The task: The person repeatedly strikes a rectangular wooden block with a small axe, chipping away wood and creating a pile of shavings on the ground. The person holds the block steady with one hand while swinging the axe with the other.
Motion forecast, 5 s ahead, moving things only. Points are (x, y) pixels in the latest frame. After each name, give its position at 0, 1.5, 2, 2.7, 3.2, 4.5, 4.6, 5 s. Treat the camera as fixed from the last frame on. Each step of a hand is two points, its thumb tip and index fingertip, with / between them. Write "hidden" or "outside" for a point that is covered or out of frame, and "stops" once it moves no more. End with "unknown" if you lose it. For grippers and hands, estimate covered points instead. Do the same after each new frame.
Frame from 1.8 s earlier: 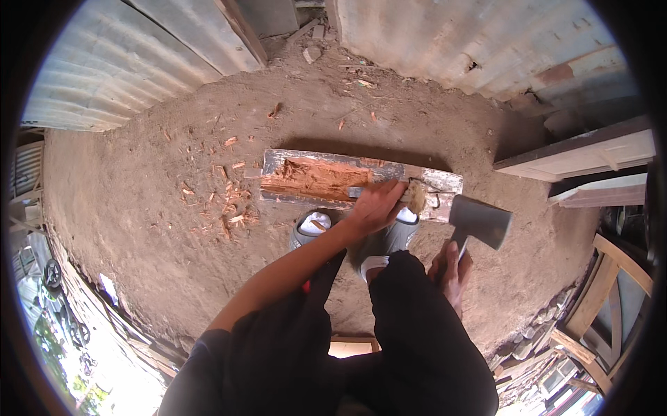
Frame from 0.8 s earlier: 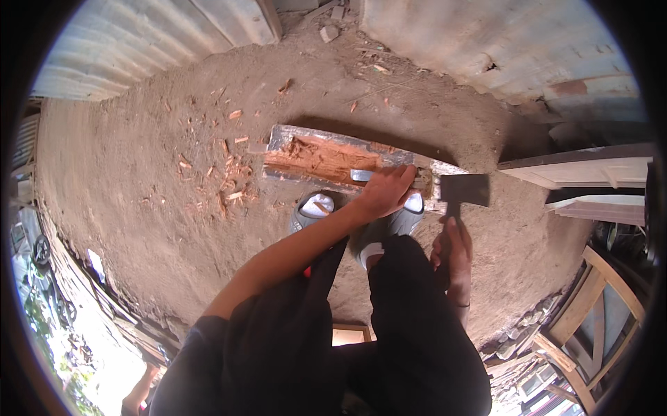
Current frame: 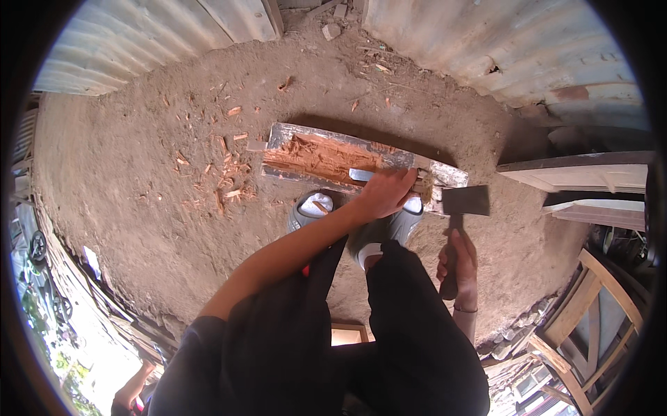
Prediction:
small axe with dark handle: (459, 210) (491, 229) (489, 215) (496, 217) (495, 222) (494, 218) (498, 220) (488, 215)
chisel with frayed wooden handle: (391, 181) (390, 184) (381, 173) (398, 197) (404, 190) (409, 193) (410, 185) (408, 191)
left hand: (415, 194)/(408, 179) (414, 198)/(413, 176) (414, 186)/(406, 165) (407, 218)/(416, 200) (418, 206)/(420, 187) (431, 205)/(426, 188) (431, 197)/(425, 181) (427, 203)/(424, 185)
right hand: (460, 229)/(448, 233) (474, 234)/(468, 232) (461, 230)/(458, 226) (482, 239)/(476, 232) (486, 245)/(477, 237) (489, 242)/(476, 233) (493, 242)/(481, 235) (477, 236)/(469, 232)

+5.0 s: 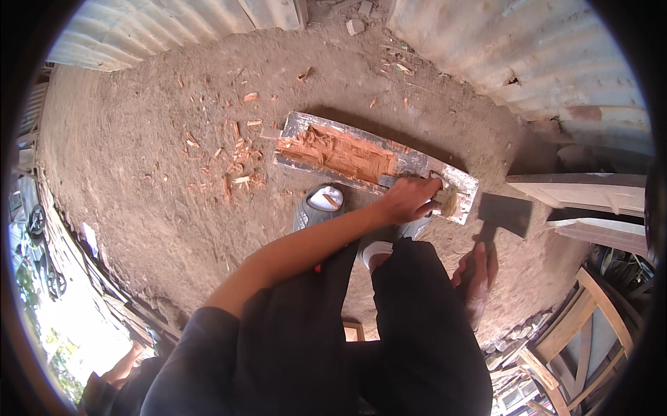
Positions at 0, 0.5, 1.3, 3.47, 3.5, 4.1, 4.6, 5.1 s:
small axe with dark handle: (495, 222) (493, 217) (473, 218) (497, 224) (500, 225) (464, 212) (473, 220) (476, 220)
chisel with frayed wooden handle: (417, 192) (418, 189) (414, 190) (411, 189) (412, 190) (407, 190) (404, 191) (394, 182)
left hand: (435, 206)/(433, 187) (432, 201)/(431, 183) (434, 203)/(430, 185) (431, 204)/(429, 187) (432, 204)/(429, 188) (429, 205)/(425, 188) (427, 207)/(427, 192) (416, 197)/(416, 180)
right hand: (483, 241)/(475, 237) (477, 233)/(468, 229) (461, 236)/(452, 234) (482, 241)/(471, 237) (483, 240)/(472, 236) (455, 237)/(447, 240) (469, 241)/(457, 241) (469, 242)/(457, 241)

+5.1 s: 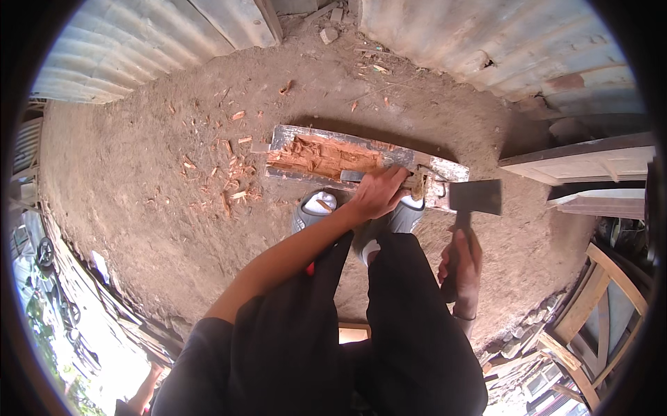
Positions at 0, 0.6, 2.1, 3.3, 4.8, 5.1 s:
small axe with dark handle: (467, 207) (487, 208) (448, 198) (447, 202) (490, 212) (465, 194)
chisel with frayed wooden handle: (384, 181) (403, 185) (391, 183) (390, 184) (397, 183) (383, 183)
left hand: (407, 192)/(405, 176) (423, 197)/(420, 179) (412, 193)/(412, 176) (410, 196)/(411, 179) (418, 197)/(418, 178) (407, 198)/(408, 180)
right hand: (462, 229)/(451, 230) (484, 231)/(468, 227) (441, 224)/(436, 228) (442, 226)/(437, 231) (474, 228)/(467, 223) (461, 218)/(452, 218)

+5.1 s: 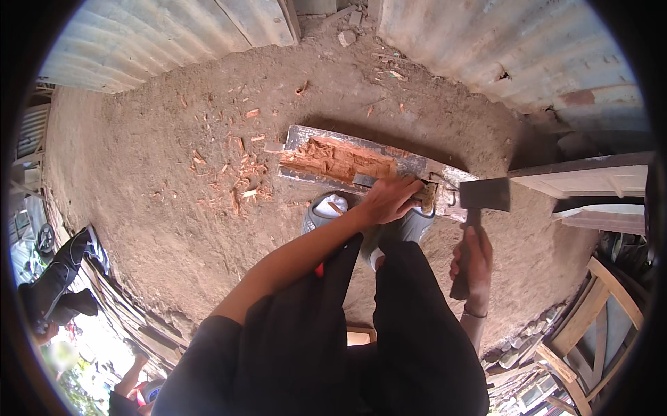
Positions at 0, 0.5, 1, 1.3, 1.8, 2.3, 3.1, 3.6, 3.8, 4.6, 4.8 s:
small axe with dark handle: (476, 205) (453, 213) (477, 302) (490, 303) (469, 223) (463, 215) (484, 209) (483, 206) (508, 219) (526, 228) (488, 208)
chisel with frayed wooden handle: (395, 189) (399, 193) (367, 184) (353, 191) (388, 204) (408, 198) (415, 182) (419, 183) (421, 183) (425, 187) (420, 188)
left hand: (418, 205)/(420, 188) (416, 206)/(418, 188) (377, 200)/(387, 186) (343, 202)/(363, 189) (375, 223)/(398, 206) (417, 224)/(424, 197) (439, 199)/(432, 185) (435, 197)/(444, 180) (439, 201)/(443, 177) (440, 202)/(444, 185) (435, 201)/(442, 186)
right hand: (471, 228)/(462, 227) (447, 236)/(439, 237) (468, 319)/(458, 317) (470, 320)/(471, 307) (456, 261)/(454, 257) (455, 247)/(451, 246) (469, 238)/(469, 230) (462, 232)/(473, 222) (473, 238)/(480, 225) (494, 229)/(499, 219) (468, 229)/(469, 221)

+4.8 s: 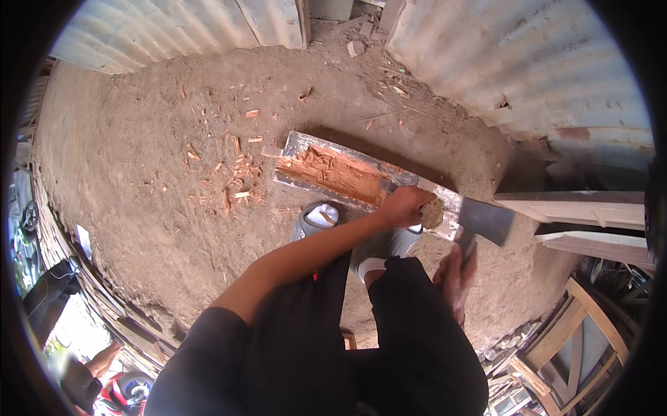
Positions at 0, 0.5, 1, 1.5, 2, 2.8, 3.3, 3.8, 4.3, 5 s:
small axe with dark handle: (476, 228) (471, 235) (477, 236) (469, 232) (459, 223) (479, 243) (447, 226) (477, 230) (511, 246) (498, 231)
chisel with frayed wooden handle: (413, 202) (408, 198) (407, 195) (405, 193) (403, 194) (404, 196) (400, 191) (402, 191) (402, 194) (407, 197)
left hand: (426, 216)/(434, 202) (416, 212)/(426, 203) (418, 209)/(427, 199) (417, 203)/(420, 194) (418, 207)/(419, 199) (418, 208)/(420, 200) (417, 203)/(418, 195) (418, 204)/(419, 195) (417, 210)/(423, 195) (422, 213)/(430, 197)
right hand: (455, 246)/(457, 238) (454, 248)/(451, 243) (459, 247)/(455, 244) (454, 244)/(448, 241) (446, 240)/(443, 238) (454, 249)/(454, 244) (437, 242)/(433, 241) (461, 242)/(451, 242) (498, 251)/(492, 251) (468, 253)/(476, 242)

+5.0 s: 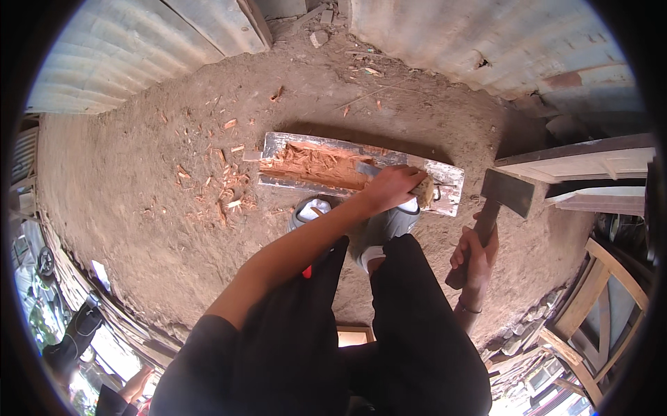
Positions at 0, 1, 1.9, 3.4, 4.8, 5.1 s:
small axe with dark handle: (497, 201) (471, 205) (488, 217) (440, 210) (456, 206) (442, 209)
chisel with frayed wooden handle: (396, 180) (389, 187) (392, 187) (387, 186) stops
left hand: (415, 194)/(421, 177) (402, 205)/(403, 194) (403, 202)/(409, 186) (402, 202)/(402, 191) (397, 197)/(399, 185) (396, 199)/(399, 187)
right hand: (467, 230)/(476, 216) (434, 232)/(444, 217) (455, 244)/(463, 229) (424, 245)/(436, 230) (434, 241)/(442, 226) (428, 243)/(437, 229)

